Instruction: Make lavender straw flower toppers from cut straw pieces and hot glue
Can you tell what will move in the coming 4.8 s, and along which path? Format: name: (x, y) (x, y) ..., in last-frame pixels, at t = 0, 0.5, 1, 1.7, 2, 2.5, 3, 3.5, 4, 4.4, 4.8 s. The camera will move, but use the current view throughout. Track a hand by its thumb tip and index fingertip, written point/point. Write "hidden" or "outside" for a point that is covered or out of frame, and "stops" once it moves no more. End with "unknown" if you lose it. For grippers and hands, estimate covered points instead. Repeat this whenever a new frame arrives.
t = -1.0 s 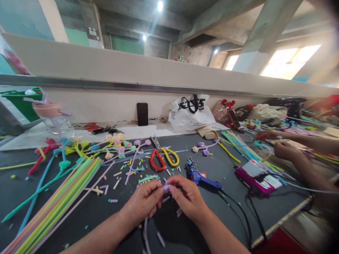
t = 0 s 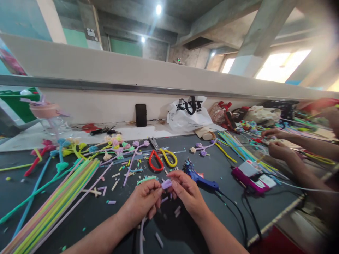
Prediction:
lavender straw stem with flower head: (166, 185) (166, 186) (166, 188) (167, 188) (167, 193) (166, 177) (147, 178) (99, 188) (109, 189) (124, 196) (121, 196)
left hand: (164, 188)/(161, 196) (164, 188)/(161, 196) (167, 188)/(161, 198) (166, 189)/(163, 196) (164, 191)/(165, 200) (166, 182)/(170, 190) (152, 184)/(149, 191) (107, 196)/(103, 203) (112, 200)/(107, 214) (122, 209)/(122, 214) (124, 209)/(123, 213)
right hand: (173, 181)/(168, 177) (169, 186)/(165, 182) (167, 187)/(165, 187) (169, 187)/(167, 187) (171, 192)/(168, 190) (174, 184)/(169, 171) (163, 192)/(159, 185) (118, 242)/outside (176, 198)/(169, 198) (191, 213)/(188, 218) (198, 195)/(192, 195)

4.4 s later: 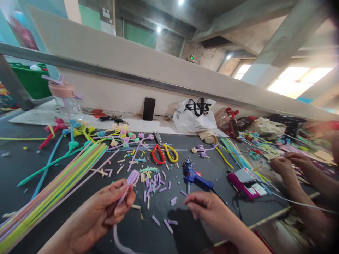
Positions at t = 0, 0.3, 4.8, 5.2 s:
left hand: (131, 189)/(131, 193) (132, 189)/(130, 193) (135, 184)/(129, 190) (133, 182)/(126, 189)
right hand: (187, 203)/(184, 207) (195, 190)/(190, 189) (145, 218)/(141, 213) unknown

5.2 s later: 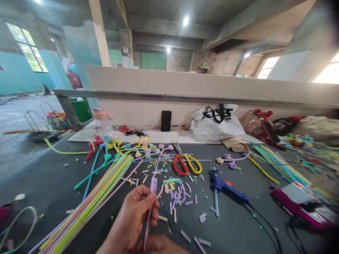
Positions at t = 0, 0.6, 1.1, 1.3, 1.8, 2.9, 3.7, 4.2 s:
lavender straw stem with flower head: (154, 186) (146, 178) (158, 188) (160, 189) (163, 190) (165, 193) stops
short lavender straw piece: hidden hidden hidden (183, 190) (169, 189) (166, 191) (166, 192) (166, 195)
left hand: (159, 192)/(153, 199) (148, 187)/(144, 192) (158, 195)/(155, 206) (160, 194)/(158, 204) (164, 195)/(159, 198) (167, 196)/(161, 203) (165, 194)/(161, 198) (165, 196)/(161, 200)

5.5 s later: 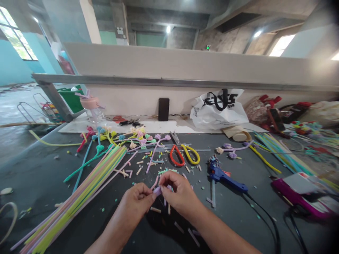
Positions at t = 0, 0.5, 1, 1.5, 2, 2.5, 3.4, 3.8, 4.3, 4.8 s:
lavender straw stem with flower head: (157, 191) (157, 189) (159, 193) (159, 192) (154, 183) (155, 183) (164, 184) (167, 180) (164, 182) (165, 186)
left hand: (159, 192)/(152, 199) (159, 190)/(153, 197) (161, 191)/(153, 199) (160, 191)/(154, 199) (155, 187)/(150, 196) (155, 188)/(150, 195) (159, 187)/(159, 194) (159, 190)/(158, 201) (156, 191)/(155, 201) (164, 190)/(163, 198)
right hand: (164, 188)/(161, 186) (162, 187)/(159, 184) (165, 193)/(161, 190) (164, 190)/(161, 187) (175, 166)/(171, 167) (171, 170)/(172, 173) (166, 179)/(165, 180) (174, 183)/(169, 172) (170, 180)/(167, 175) (167, 184)/(167, 182)

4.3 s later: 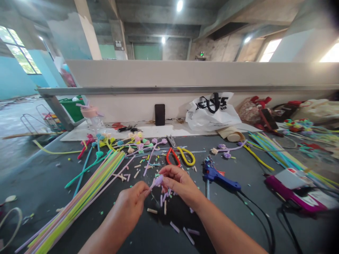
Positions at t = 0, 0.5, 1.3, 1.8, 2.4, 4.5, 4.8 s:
blue hot glue gun: (216, 176) (216, 176) (216, 176) (216, 176) (216, 178) hidden (190, 208)
left hand: (151, 191)/(150, 200) (158, 189)/(158, 197) (158, 188)/(157, 196) (152, 184)/(155, 189) (151, 187)/(156, 193) (155, 187)/(154, 199) (155, 187)/(155, 197)
right hand: (162, 179)/(160, 175) (161, 183)/(161, 182) (165, 174)/(162, 173) (179, 159)/(178, 167) (232, 190)/(222, 175) unknown

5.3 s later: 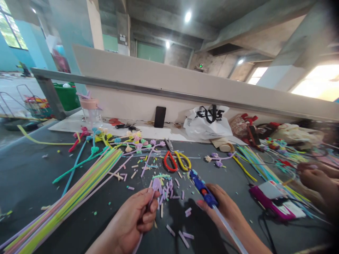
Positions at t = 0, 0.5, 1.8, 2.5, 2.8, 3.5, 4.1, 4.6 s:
lavender straw stem with flower head: (156, 185) (152, 182) (154, 183) (160, 191) (160, 192) stops
short lavender straw piece: hidden hidden (167, 198) (163, 192) stops
left hand: (156, 189)/(159, 196) (151, 187)/(155, 193) (152, 188)/(157, 193) (159, 193)/(157, 204) (161, 193)/(160, 204) stops
right hand: (199, 200)/(201, 191) (213, 195)/(208, 183) (170, 195)/(168, 196) (166, 186)/(167, 191) (166, 186)/(166, 189) (166, 187)/(166, 191) (166, 190)/(165, 192) (170, 184)/(166, 184)

